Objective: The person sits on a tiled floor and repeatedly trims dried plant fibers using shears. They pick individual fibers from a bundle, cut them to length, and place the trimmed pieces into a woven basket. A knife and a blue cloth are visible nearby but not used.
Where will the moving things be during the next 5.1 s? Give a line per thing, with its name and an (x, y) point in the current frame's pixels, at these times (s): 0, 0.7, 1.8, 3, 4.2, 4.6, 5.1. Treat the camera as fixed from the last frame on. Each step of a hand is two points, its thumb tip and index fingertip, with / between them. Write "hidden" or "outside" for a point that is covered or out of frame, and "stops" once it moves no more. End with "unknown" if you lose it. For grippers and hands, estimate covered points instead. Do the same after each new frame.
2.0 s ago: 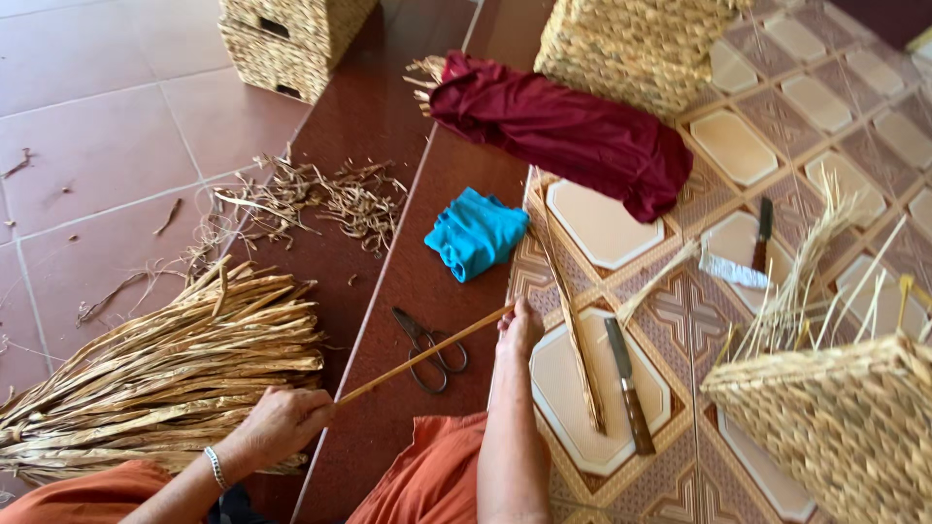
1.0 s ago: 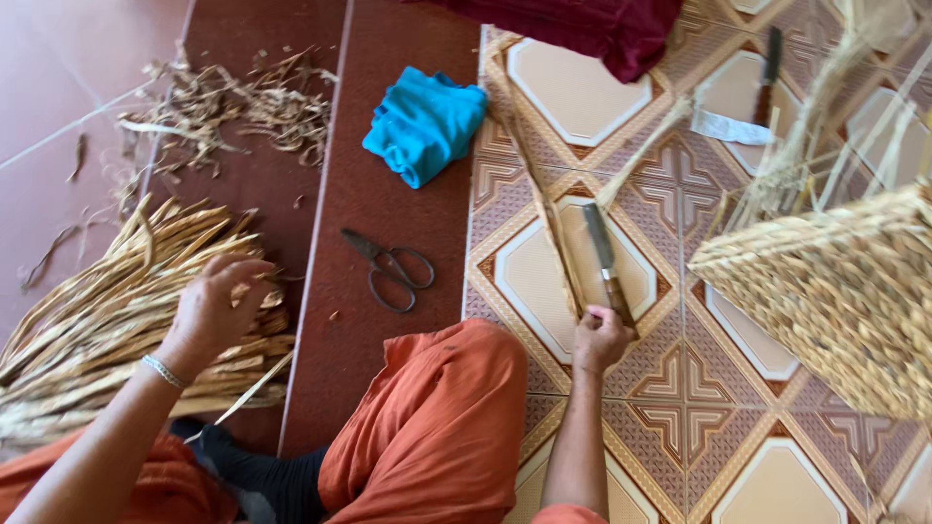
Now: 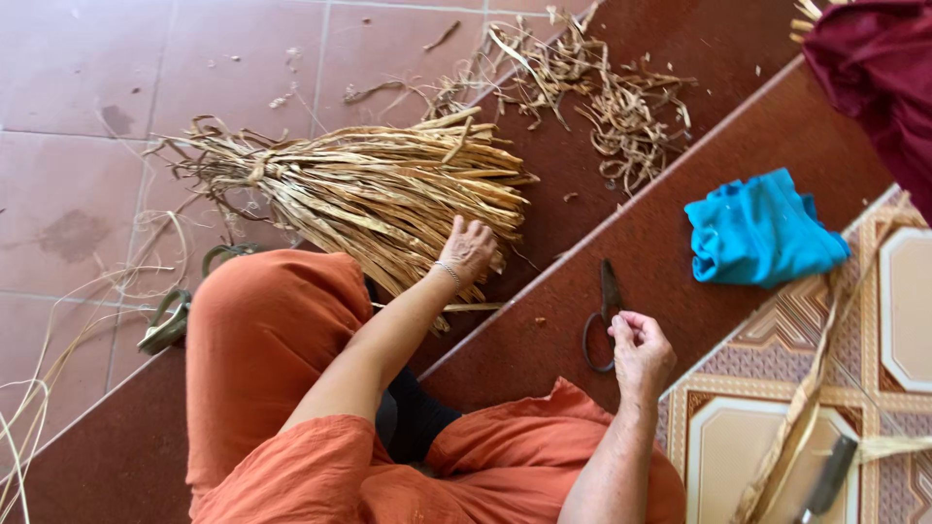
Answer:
dried plant fiber strip: hidden (491, 312) (600, 369) (632, 388) (543, 385) (465, 301) (435, 283)
left hand: (479, 256)/(488, 242) (616, 338)/(615, 329) (596, 382)/(592, 381) (630, 407)/(609, 424) (448, 412)/(475, 395) (382, 274)/(422, 261) (486, 215)/(493, 209)
right hand: (617, 318)/(622, 314) (645, 338)/(649, 328) (705, 372)/(702, 366) (721, 359)/(701, 354) (767, 361)/(746, 354) (615, 346)/(637, 338) (612, 340)/(635, 327)

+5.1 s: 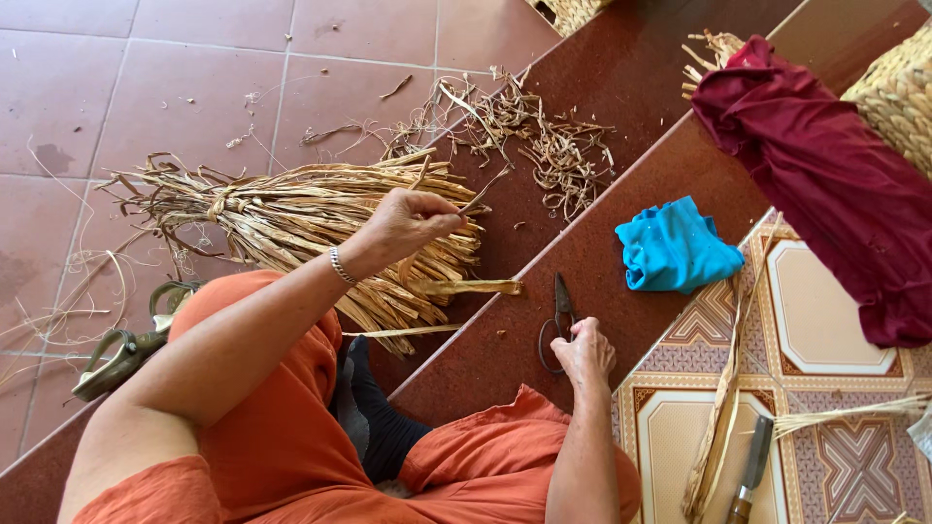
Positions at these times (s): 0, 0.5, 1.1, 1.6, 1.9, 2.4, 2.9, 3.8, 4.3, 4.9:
dark metal shears: (562, 317) (520, 308) (526, 305) (519, 317) (557, 340) (480, 370) (516, 331) stops
dried plant fiber strip: (415, 284) (438, 283) (455, 283) (471, 316) (475, 334) (460, 290) (410, 329) (451, 350) (444, 349) (456, 360)
left hand: (457, 225)/(462, 222) (472, 243)/(471, 245) (482, 264)/(480, 263) (512, 276)/(521, 265) (463, 277)/(451, 288) (478, 228)/(484, 217) (487, 242)/(492, 239) (513, 288)/(514, 290) (507, 284)/(505, 285) (506, 282)/(504, 286)
right hand: (562, 341)/(580, 328) (530, 324)/(506, 286) (519, 310)/(508, 294) (485, 312)/(503, 296) (520, 338)/(534, 322) (455, 399)/(458, 372) (501, 320)/(502, 293) (514, 323)/(509, 312) (517, 325)/(504, 307) (512, 326)/(500, 314)

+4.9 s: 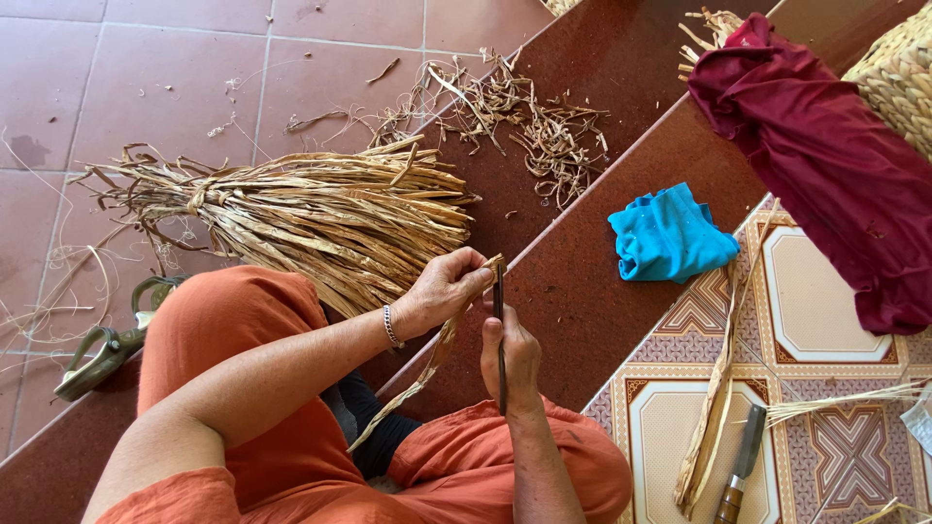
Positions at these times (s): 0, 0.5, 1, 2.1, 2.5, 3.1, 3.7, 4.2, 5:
dark metal shears: (499, 327) (497, 331) (501, 326) (539, 303) (559, 333) stops
dried plant fiber strip: (438, 354) (439, 354) (435, 356) (419, 360) (452, 358) (530, 370) (602, 356) (784, 391) (750, 373)
left hand: (490, 273)/(488, 277) (489, 274)/(485, 278) (493, 282)/(487, 288) (493, 284)/(496, 277) (515, 326)/(506, 339) (494, 373)/(484, 388) (417, 360)/(407, 372) (421, 363)/(421, 359) (388, 293)/(380, 295)
right hand: (495, 318)/(484, 306) (494, 317)/(484, 319) (497, 318)/(487, 310) (530, 303)/(546, 290) (541, 300)/(527, 297) (646, 323)/(635, 319) (745, 382)/(726, 376) (770, 510)/(766, 506) (661, 396)/(672, 396)

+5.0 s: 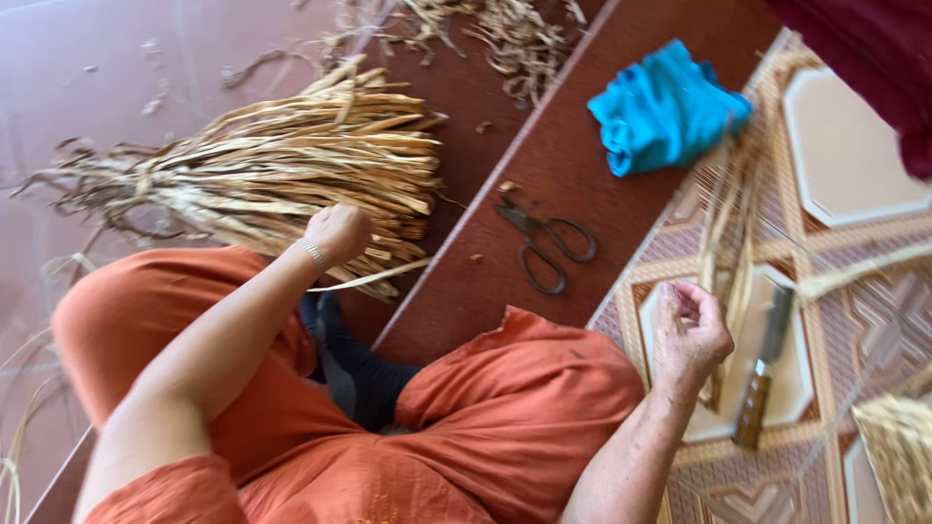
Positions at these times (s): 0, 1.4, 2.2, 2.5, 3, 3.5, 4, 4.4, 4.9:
dried plant fiber strip: hidden hidden (426, 220) (434, 240) (443, 242) (448, 238) (443, 247) (470, 271) (568, 285)
left hand: (364, 236)/(358, 240) (428, 180)/(416, 178) (513, 225)/(512, 220) (558, 243)/(555, 232) (590, 242)/(577, 241) (580, 235)/(581, 236) (578, 236)/(575, 253) (600, 261)/(581, 273) (561, 293)/(546, 305)
right hand: (667, 286)/(680, 283) (490, 207)/(493, 205) (582, 204)/(576, 190) (585, 217)/(575, 206) (613, 219)/(601, 207) (586, 211)/(574, 200) (599, 208)/(572, 216) (641, 219)/(626, 223) (660, 221)/(644, 223)

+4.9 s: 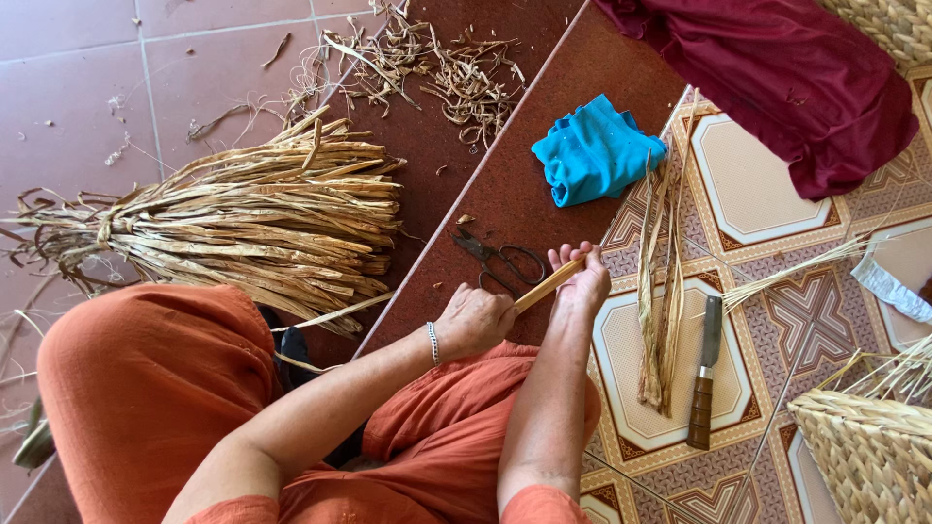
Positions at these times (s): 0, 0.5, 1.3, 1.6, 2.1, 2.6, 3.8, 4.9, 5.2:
dark metal shears: (498, 259) (498, 259) (498, 259) (498, 259) (498, 259) (479, 260) (414, 250) (449, 250) (378, 286)
dried plant fiber strip: (520, 304) (470, 333) (438, 255) (479, 244) (424, 216) (409, 207) (428, 201) (438, 241) (364, 256)
left hand: (512, 310)/(501, 322) (439, 346)/(430, 367) (421, 279)/(426, 301) (420, 306)/(420, 328) (387, 299)/(400, 277) (366, 230)/(372, 223) (376, 230)/(380, 224) (390, 272)/(395, 250) (347, 156)/(355, 149)
right hand: (595, 245)/(582, 247) (620, 248)/(609, 250) (439, 243)/(433, 250) (484, 232)/(479, 236) (503, 246)/(509, 247) (502, 277)/(510, 258) (428, 260)/(431, 234) (434, 245)/(453, 236) (367, 282)/(383, 270)

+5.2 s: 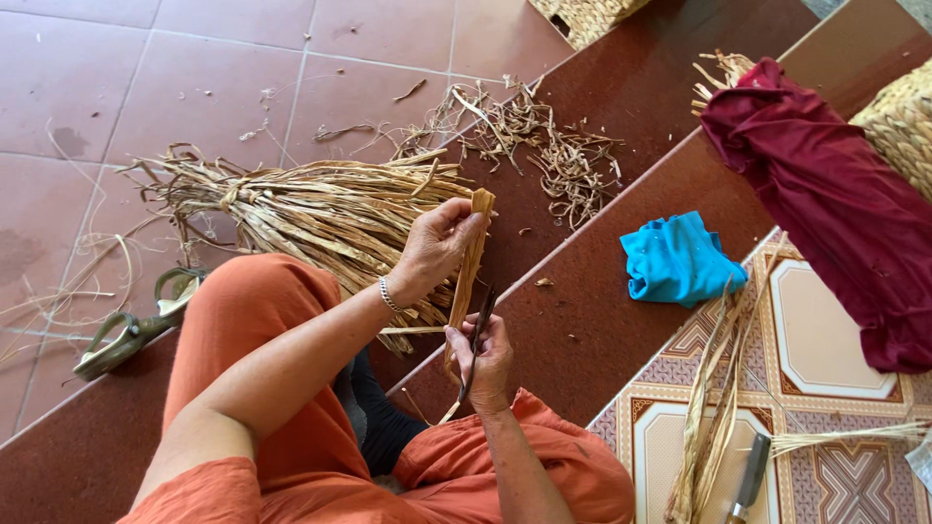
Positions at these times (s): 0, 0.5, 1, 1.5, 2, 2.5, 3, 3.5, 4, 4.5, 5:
dark metal shears: (478, 342) (512, 332) (509, 341) (510, 340) (538, 328) (609, 363) (597, 356) (602, 373) stops
dried plant fiber strip: (460, 306) (403, 344) (397, 357) (398, 357) (398, 353) (453, 281) (541, 211) (586, 299) (713, 408) (710, 396) hidden
left hand: (482, 220)/(487, 214) (495, 277)/(493, 277) (498, 287)/(492, 291) (497, 292)/(492, 298) (499, 270)/(497, 266) (389, 174)/(386, 177) (390, 187)/(385, 179) (509, 405)/(536, 388) (482, 376)/(496, 363) (475, 367)/(484, 358) (431, 262)/(432, 261)
right hand: (451, 328)/(468, 322) (500, 321)/(493, 302) (500, 328)/(497, 309) (501, 328)/(498, 310) (519, 327)/(538, 324) (594, 366)/(622, 354) (585, 357)/(606, 352) (554, 342)/(561, 322) (693, 484)/(705, 481) (658, 480)/(677, 496) (654, 405)/(670, 407)

